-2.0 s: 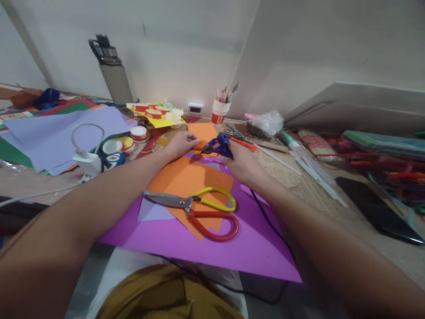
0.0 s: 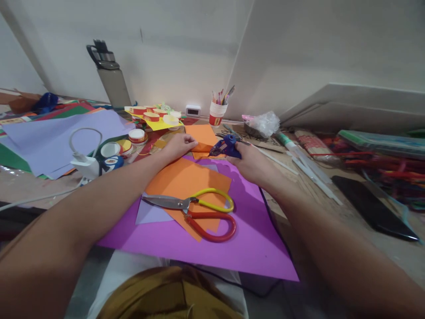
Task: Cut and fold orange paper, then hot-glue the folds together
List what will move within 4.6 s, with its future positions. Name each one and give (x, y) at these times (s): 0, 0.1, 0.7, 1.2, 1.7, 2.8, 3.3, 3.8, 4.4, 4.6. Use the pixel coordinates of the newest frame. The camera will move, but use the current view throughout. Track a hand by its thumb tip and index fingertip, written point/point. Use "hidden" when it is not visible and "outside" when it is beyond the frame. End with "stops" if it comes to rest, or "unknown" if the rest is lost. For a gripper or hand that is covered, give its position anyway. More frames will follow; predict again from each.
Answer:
blue hot glue gun: (226, 145) (227, 146) (229, 144) (228, 146) (235, 144) (277, 148) (269, 156) (276, 167) stops
left hand: (198, 144)/(195, 147) (198, 144)/(195, 148) (198, 144)/(195, 148) (197, 144)/(195, 147) (198, 145)/(195, 149) (200, 152)/(200, 151) (202, 155)/(203, 152) (201, 153)/(203, 152) (202, 157)/(201, 143) (202, 158)/(202, 143)
right hand: (228, 156)/(226, 151) (228, 156)/(226, 151) (230, 155)/(228, 150) (230, 156)/(227, 151) (236, 155)/(234, 156) (268, 149)/(268, 153) (270, 157)/(271, 167) (272, 151)/(278, 158) (202, 173)/(203, 158) (213, 165)/(218, 157)

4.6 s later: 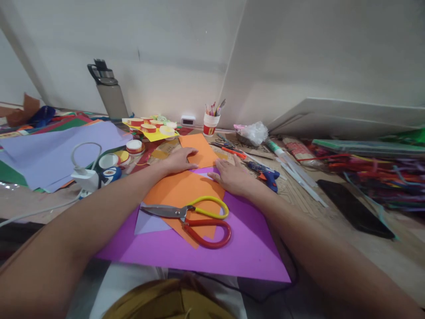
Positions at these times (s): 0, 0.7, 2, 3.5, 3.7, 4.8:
folded orange paper: (199, 151) (199, 151) (200, 152) (200, 148) (200, 147) (204, 141)
left hand: (199, 166)/(198, 152) (200, 165)/(198, 154) (199, 163)/(200, 158) (199, 164)/(197, 165) (197, 158)/(197, 159) (200, 138)/(199, 134)
right hand: (209, 173)/(214, 165) (218, 161)/(218, 158) (227, 167)/(225, 178) (210, 170)/(209, 167) (212, 169)/(210, 155) (214, 162)/(211, 158)

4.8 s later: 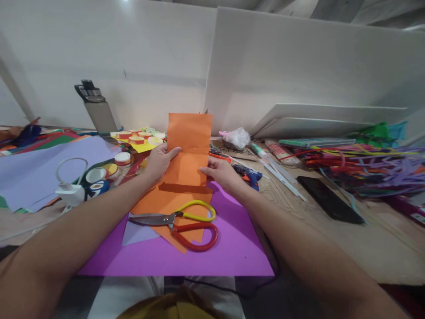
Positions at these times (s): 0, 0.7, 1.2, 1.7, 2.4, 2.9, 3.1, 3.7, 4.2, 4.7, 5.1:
blue hot glue gun: (252, 176) (252, 176) (252, 176) (252, 176) (252, 176) (252, 176) (252, 176) (252, 176) (252, 176) (249, 174) (262, 161)
folded orange paper: (188, 151) (187, 163) (194, 165) (191, 167) (192, 167) (192, 167) (193, 167) (192, 168) (192, 168) (194, 168) (185, 165)
long translucent glue stick: hidden hidden hidden hidden hidden hidden hidden (278, 167) (269, 152) (248, 166) (277, 149)
left hand: (183, 148)/(184, 144) (186, 161)/(185, 157) (188, 167)/(187, 161) (189, 169)/(189, 170) (189, 170)/(188, 170) (189, 170)/(188, 170) (189, 170)/(188, 170) (189, 171)/(188, 169) (189, 171)/(188, 170) (192, 168)/(192, 170) (224, 179)/(221, 186)
right hand: (199, 169)/(197, 165) (195, 178)/(193, 176) (199, 177)/(201, 179) (255, 157)/(254, 158) (276, 167)/(272, 166) (300, 177)/(297, 178) (295, 177)/(294, 175) (289, 182)/(286, 183) (264, 167)/(270, 171) (248, 182)/(254, 180) (257, 167)/(267, 164)

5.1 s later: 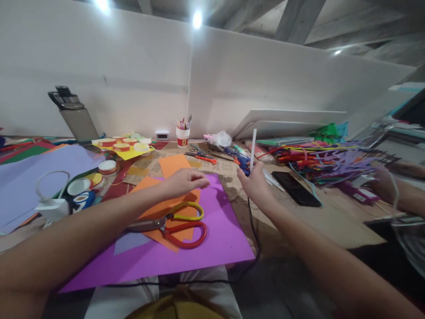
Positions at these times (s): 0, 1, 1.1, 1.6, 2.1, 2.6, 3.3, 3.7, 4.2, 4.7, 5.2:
blue hot glue gun: (242, 162) (202, 147) (203, 147) (213, 146) (212, 147) (213, 147) (214, 148) (214, 150) (230, 163) (227, 170) (229, 172)
long translucent glue stick: (253, 151) (263, 139) (264, 137) (285, 140) (281, 139) (283, 141) (273, 140) (260, 155) (264, 162) (260, 177) (258, 177)
left hand: (210, 180)/(208, 188) (214, 161)/(213, 164) (214, 161)/(213, 164) (223, 164)/(221, 165) (223, 164)/(220, 166) (223, 165)/(220, 167) (225, 168)/(222, 168) (225, 170)/(221, 172) (215, 174)/(214, 176) (188, 179)/(187, 175) (183, 194)/(183, 178)

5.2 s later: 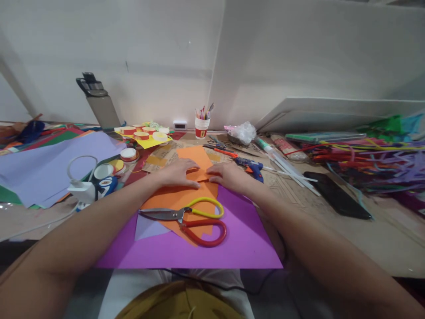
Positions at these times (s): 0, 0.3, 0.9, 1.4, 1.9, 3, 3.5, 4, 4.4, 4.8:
blue hot glue gun: (252, 167) (252, 167) (252, 167) (252, 167) (247, 165) (247, 141) (224, 158) (220, 158) (225, 159) (224, 159)
long translucent glue stick: (290, 175) (290, 175) (290, 175) (290, 175) (292, 175) (328, 143) (295, 140) (272, 132) (279, 137) (278, 137)
left hand: (200, 186)/(200, 169) (200, 177)/(199, 171) (198, 176)/(198, 174) (193, 169)/(193, 168) (189, 169)/(194, 167) unknown
right hand: (210, 178)/(205, 175) (210, 174)/(206, 175) (212, 178)/(209, 177) (212, 162)/(211, 166) (245, 173)/(253, 167) (238, 155)/(240, 144) (224, 168)/(221, 160) (223, 167)/(222, 163) stops

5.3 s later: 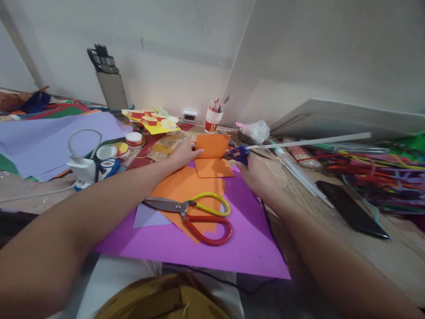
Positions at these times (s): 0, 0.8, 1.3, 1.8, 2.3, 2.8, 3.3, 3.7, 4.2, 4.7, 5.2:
blue hot glue gun: (238, 154) (230, 157) (231, 157) (234, 161) (233, 158) (228, 156) (227, 154) (217, 155) (217, 154) (221, 157) (220, 158)
folded orange paper: (213, 156) (213, 156) (216, 165) (216, 165) (216, 165) (212, 155) stops
long translucent glue stick: (309, 141) (312, 150) (312, 151) (303, 147) (295, 135) (294, 137) (293, 130) (282, 131) (281, 132) (286, 126) (291, 127)
left hand: (203, 151)/(201, 153) (204, 149)/(198, 155) (219, 138)/(219, 132) (253, 152)/(251, 155) (249, 151)/(251, 151) (201, 152)/(195, 156) (200, 148)/(191, 155) stops
right hand: (237, 161)/(236, 160) (230, 164)/(229, 160) (230, 164)/(228, 158) (230, 165)/(228, 159) (229, 164)/(227, 160) (228, 164)/(227, 159) (227, 163)/(227, 159) (218, 164)/(216, 157) (220, 163)/(219, 157) (222, 165)/(220, 160) (223, 166)/(221, 164)

